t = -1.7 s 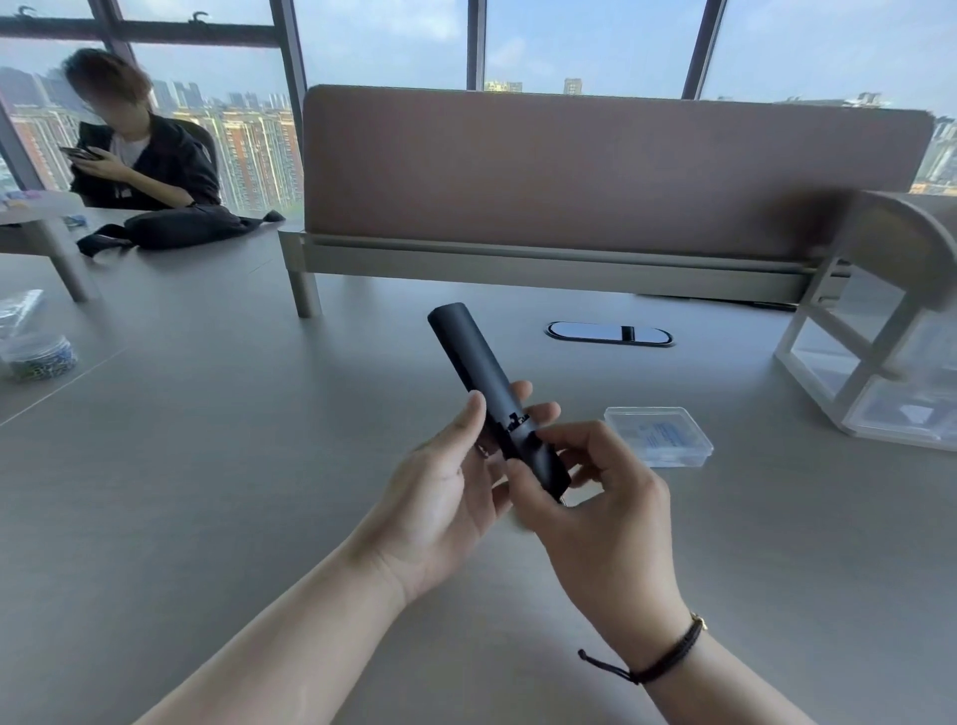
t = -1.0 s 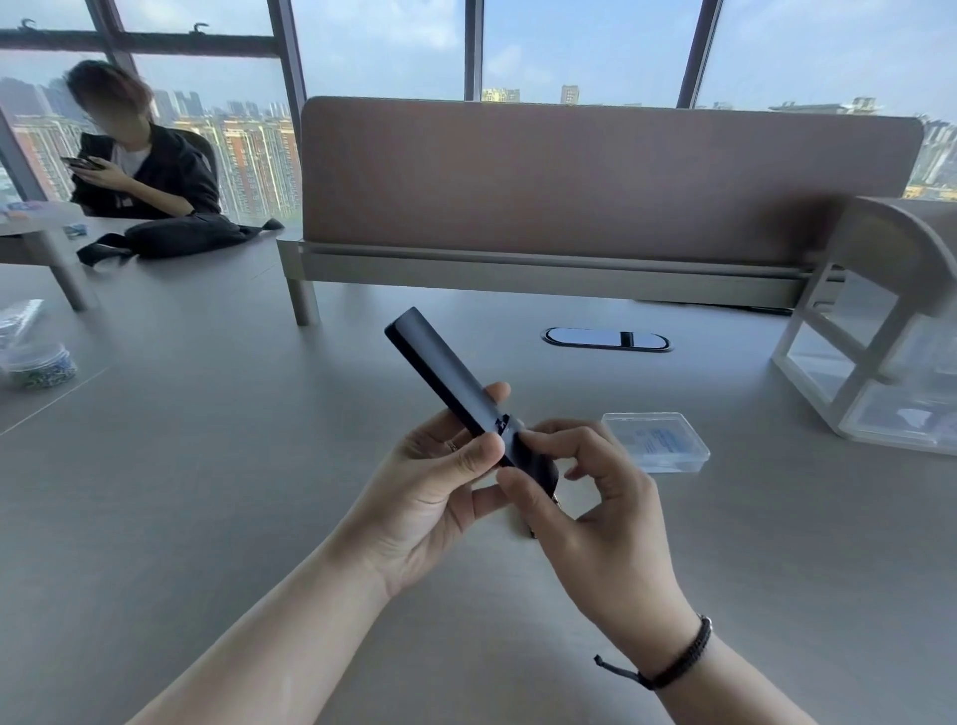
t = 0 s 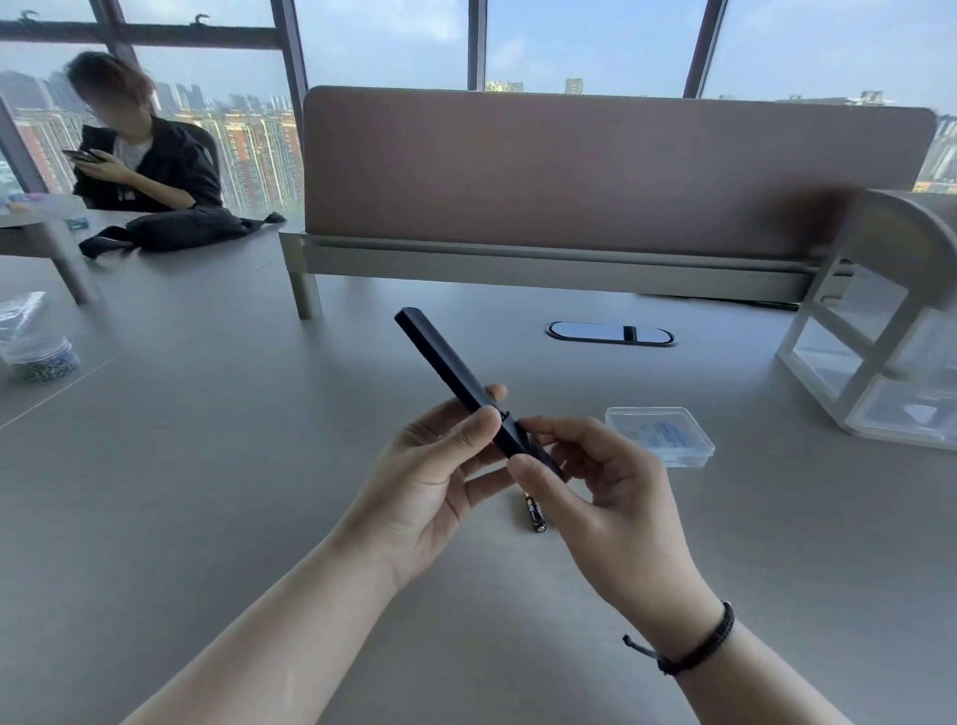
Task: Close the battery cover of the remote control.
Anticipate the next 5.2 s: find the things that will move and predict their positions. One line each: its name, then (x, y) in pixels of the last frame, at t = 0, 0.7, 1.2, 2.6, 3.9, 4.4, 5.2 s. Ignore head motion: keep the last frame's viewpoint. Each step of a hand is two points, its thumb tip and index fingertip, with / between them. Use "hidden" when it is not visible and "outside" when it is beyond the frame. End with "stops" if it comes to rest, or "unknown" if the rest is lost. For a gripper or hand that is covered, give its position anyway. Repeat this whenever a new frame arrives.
black remote control: (477, 396) (479, 404) (486, 412) (502, 433) (504, 428) (500, 426) (502, 407)
black battery cover: (532, 451) (532, 455) (542, 457) (551, 447) (547, 444) (543, 453) (510, 465)
left hand: (508, 422)/(514, 395) (505, 422)/(514, 407) (512, 430)/(522, 419) (525, 444)/(540, 445) (514, 432)/(545, 437) (517, 437)/(546, 435) (501, 432)/(538, 436)
right hand: (518, 462)/(521, 428) (500, 486)/(512, 437) (523, 462)/(520, 431) (531, 464)/(536, 438) (548, 463)/(528, 428) (525, 456)/(538, 447) (508, 483)/(517, 459)

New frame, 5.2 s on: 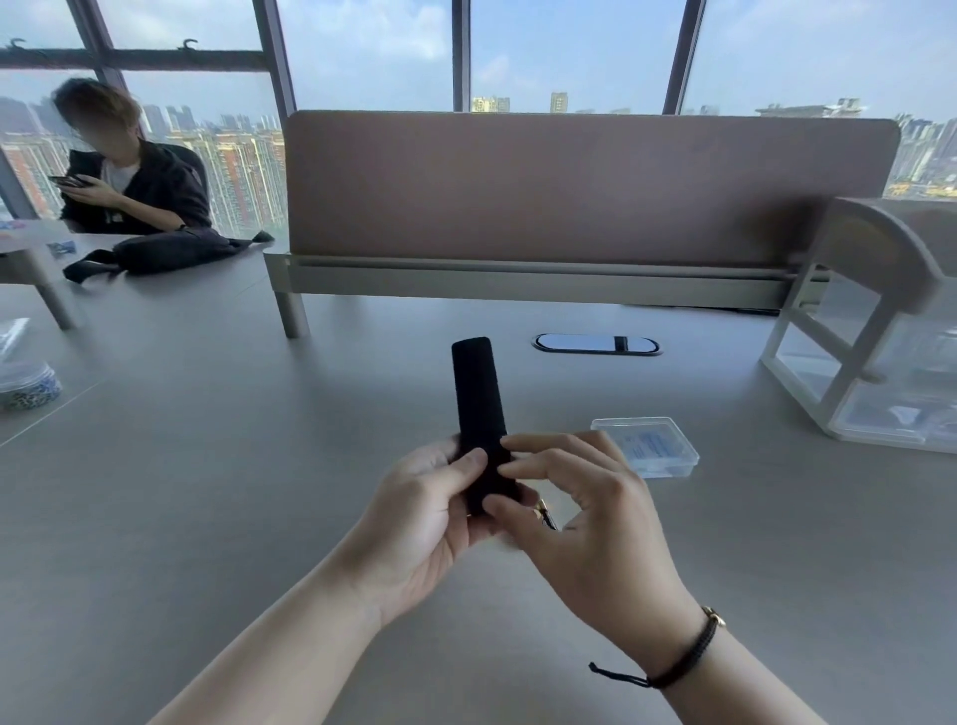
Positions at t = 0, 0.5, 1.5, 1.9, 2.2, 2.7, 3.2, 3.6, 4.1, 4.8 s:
black remote control: (483, 425) (494, 426) (519, 423) (534, 515) (544, 543) (550, 560) (543, 546) (540, 541) (527, 522) (524, 523)
left hand: (483, 449)/(521, 452) (487, 450)/(518, 468) (518, 465)/(524, 430) (548, 487)/(578, 518) (549, 507)/(593, 537) (555, 525)/(587, 551) (545, 512)/(577, 532) (546, 508)/(574, 528) (522, 476)/(565, 517) (531, 487)/(561, 520)
right hand: (489, 501)/(499, 476) (484, 527)/(490, 459) (516, 448)/(524, 453) (558, 436)/(546, 432) (550, 439)/(531, 458) (550, 454)/(548, 491) (538, 442)/(532, 490) (537, 441)/(536, 492) (540, 486)/(519, 500) (542, 499)/(518, 507)

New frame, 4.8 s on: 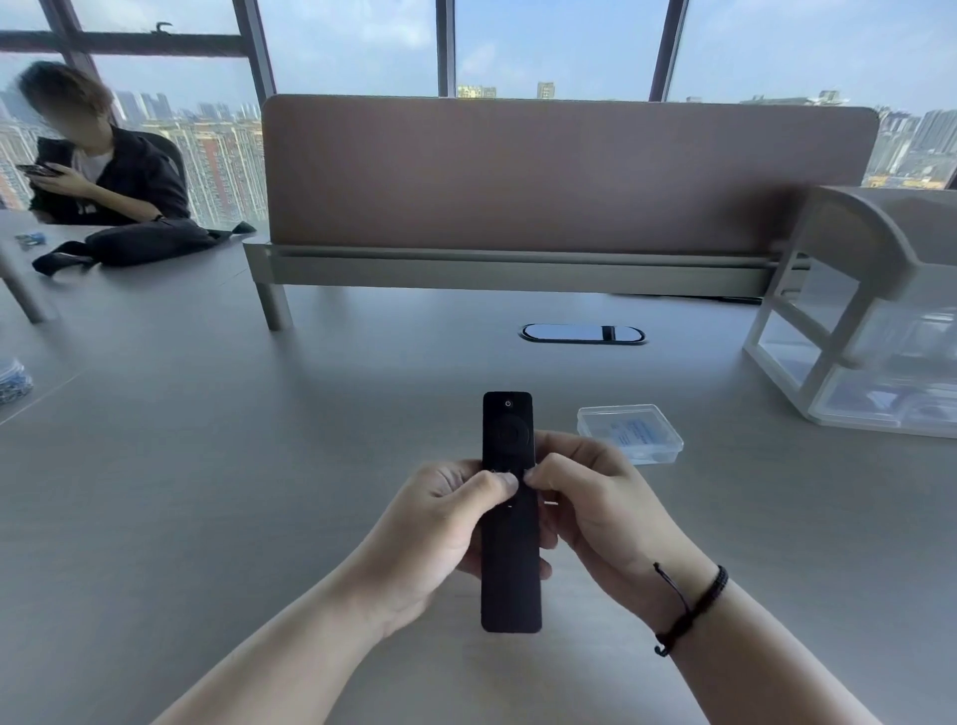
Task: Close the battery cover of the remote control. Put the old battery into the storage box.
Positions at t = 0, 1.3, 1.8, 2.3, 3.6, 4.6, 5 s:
black remote control: (510, 511) (512, 506) (508, 508) (511, 518) (404, 457) (388, 475) (388, 475)
small clear plastic storage box: (630, 432) (630, 432) (630, 432) (630, 432) (625, 435) (569, 457) (554, 467)
left hand: (517, 475)/(547, 508) (515, 489)/(546, 504) (512, 477)/(540, 504) (511, 471)/(549, 517) (427, 473)/(400, 430) (523, 502)/(484, 507) (516, 478)/(455, 526)
right hand: (528, 486)/(504, 495) (529, 483)/(508, 496) (522, 477)/(510, 500) (518, 460)/(524, 501) (628, 420)/(615, 399) (537, 487)/(559, 444) (532, 501)/(544, 448)

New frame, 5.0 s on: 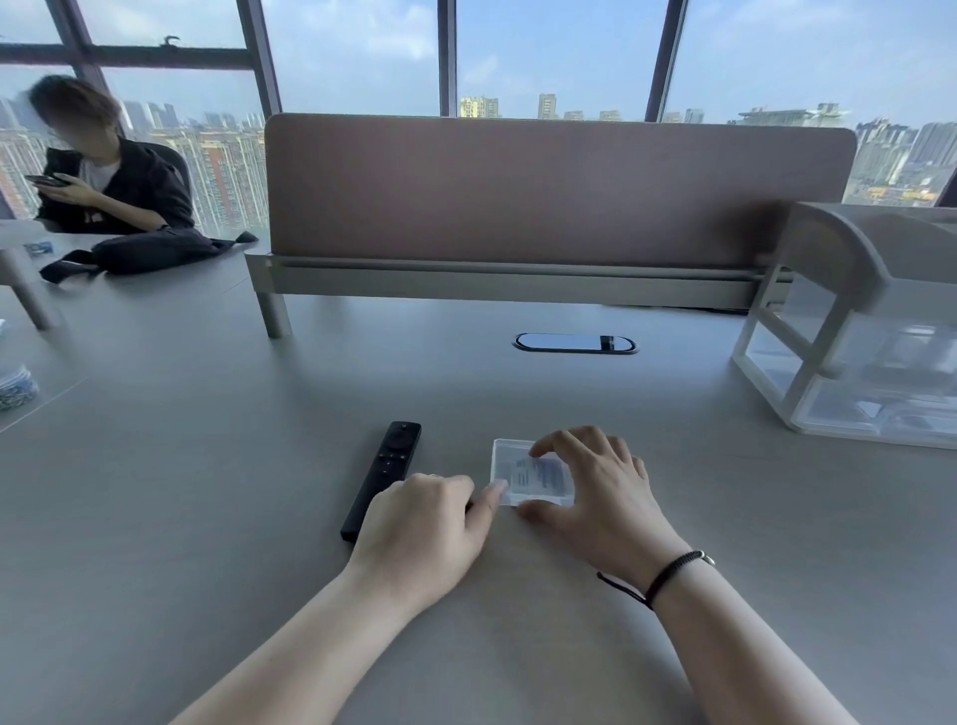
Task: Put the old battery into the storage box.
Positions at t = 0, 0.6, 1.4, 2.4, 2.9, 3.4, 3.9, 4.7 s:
small clear plastic storage box: (538, 472) (519, 481) (513, 492) (527, 494) (509, 501) (507, 503) (524, 499) (516, 492)
black and gold battery: hidden hidden hidden hidden hidden (498, 515) (494, 518) (477, 508)
black and gold battery: hidden hidden hidden hidden hidden hidden (558, 522) (489, 502)
left hand: (501, 483)/(442, 528) (503, 494)/(474, 433) (506, 515)/(483, 453) (501, 479)/(490, 508) (479, 466)/(468, 420) (500, 501)/(465, 403) (529, 541)/(502, 442) (522, 537)/(489, 466)
right hand: (518, 505)/(531, 454) (509, 514)/(511, 467) (504, 516)/(503, 475) (539, 454)/(548, 469) (525, 464)/(531, 471) (520, 464)/(530, 466) (521, 457)/(535, 447) (523, 470)/(519, 425)

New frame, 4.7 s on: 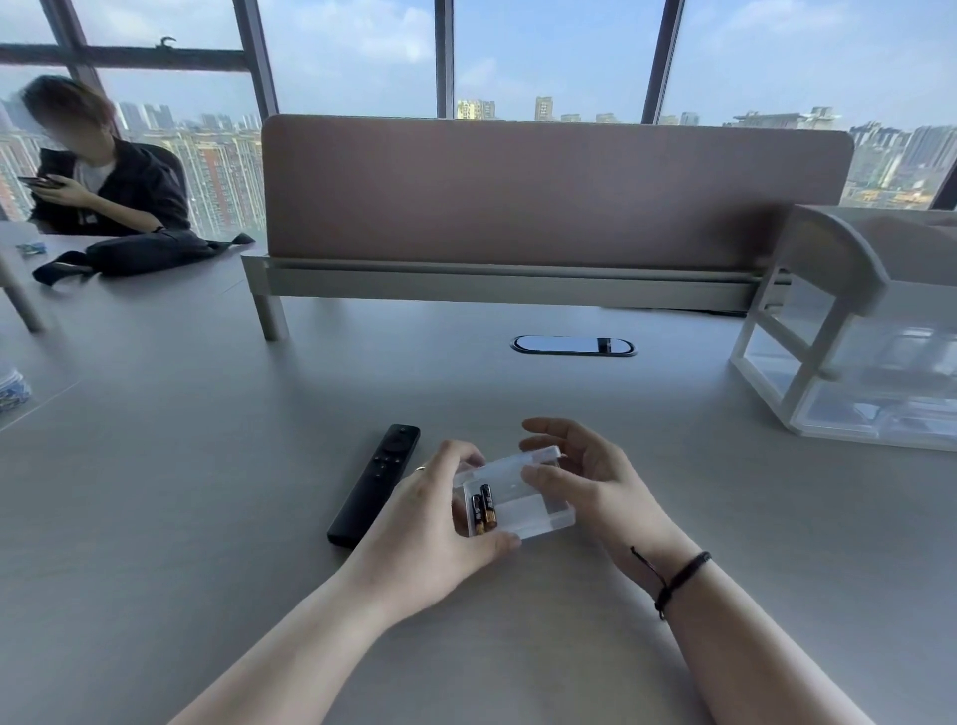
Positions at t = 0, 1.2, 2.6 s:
black remote control: (375, 483) (375, 483) (422, 496)
small clear plastic storage box: (516, 496) (515, 505) (542, 453)
left hand: (522, 542)/(488, 471) (513, 545)/(488, 509) (439, 503)/(420, 456)
right hand: (524, 474)/(519, 429) (515, 539)/(520, 505) (542, 477)/(540, 433)

